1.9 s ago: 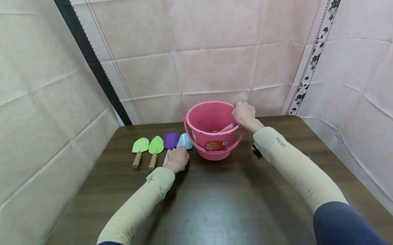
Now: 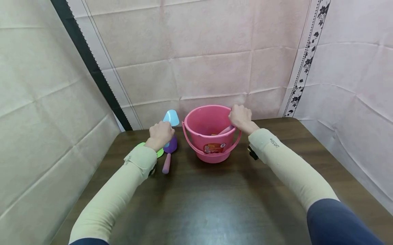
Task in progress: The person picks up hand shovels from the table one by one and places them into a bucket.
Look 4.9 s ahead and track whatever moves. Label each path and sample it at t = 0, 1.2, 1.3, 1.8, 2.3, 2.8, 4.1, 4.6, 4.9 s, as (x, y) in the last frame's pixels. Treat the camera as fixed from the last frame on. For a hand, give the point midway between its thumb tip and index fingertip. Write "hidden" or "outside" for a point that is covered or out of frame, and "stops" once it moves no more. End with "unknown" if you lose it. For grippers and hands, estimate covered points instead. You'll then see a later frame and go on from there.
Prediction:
light blue shovel: (169, 127) (192, 117) (194, 117) (202, 121) (204, 122) (207, 125) (211, 127) (209, 134) (207, 135)
left hand: (167, 132) (188, 121) (190, 121) (198, 124) (201, 125) (205, 126) (209, 127) (205, 129) (198, 117)

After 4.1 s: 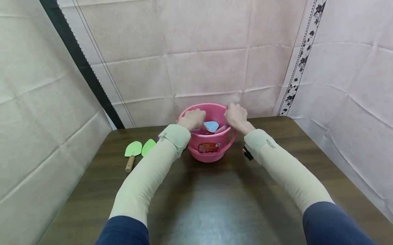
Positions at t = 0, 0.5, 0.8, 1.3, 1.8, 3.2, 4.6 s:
light blue shovel: (206, 126) (204, 133) stops
purple shovel with pink handle: (162, 164) (162, 164) (162, 164) (162, 164) (168, 151) (161, 143) (164, 142)
left hand: (204, 126) (200, 128) (193, 115) (162, 126) (161, 156) (159, 148) (160, 146)

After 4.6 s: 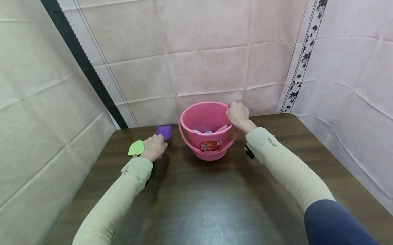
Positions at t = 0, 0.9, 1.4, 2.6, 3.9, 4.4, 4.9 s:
purple shovel with pink handle: (162, 140) (162, 141) (162, 142) (159, 135) (164, 125) (173, 118) (173, 111)
left hand: (162, 145) (161, 146) (161, 147) (159, 139) (164, 131) (173, 124) (175, 116)

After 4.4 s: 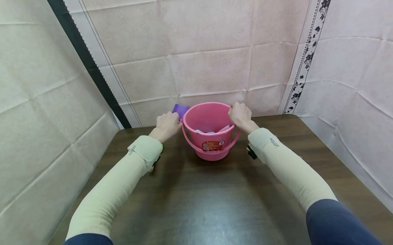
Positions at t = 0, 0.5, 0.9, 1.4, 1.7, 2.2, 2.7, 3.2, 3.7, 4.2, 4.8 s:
purple shovel with pink handle: (176, 118) (176, 111) (196, 114) (205, 120) (207, 123) (207, 129) (203, 129) stops
pointed green shovel with wooden handle: (152, 168) (152, 168) (152, 168) (152, 168) (152, 168) (152, 168) (152, 168) (152, 168) (152, 149) (155, 141) (156, 135)
left hand: (176, 124) (178, 116) (193, 119) (202, 122) (204, 124) (203, 128) (192, 111) (159, 140) (155, 160) (159, 152) (160, 144)

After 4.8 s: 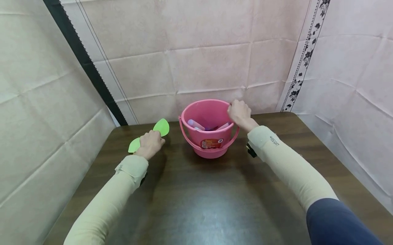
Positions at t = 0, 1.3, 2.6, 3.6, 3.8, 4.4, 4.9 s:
pointed green shovel with wooden handle: (158, 134) (170, 121) (176, 117) (182, 112) (186, 112) (196, 111) (202, 122)
left hand: (158, 142) (164, 129) (172, 124) (178, 118) (181, 117) (192, 114) (199, 118)

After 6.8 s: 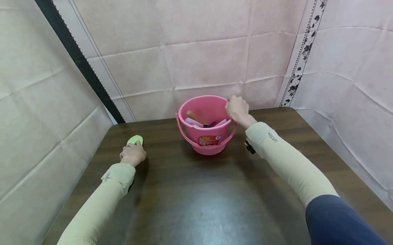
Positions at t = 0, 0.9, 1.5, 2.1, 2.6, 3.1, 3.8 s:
light green shovel with wooden handle: (133, 146) (137, 144) (146, 122) (151, 113) (158, 109) (163, 111) (165, 112)
left hand: (139, 148) (139, 144) (147, 123) (152, 115) (160, 111) (164, 113) (168, 113)

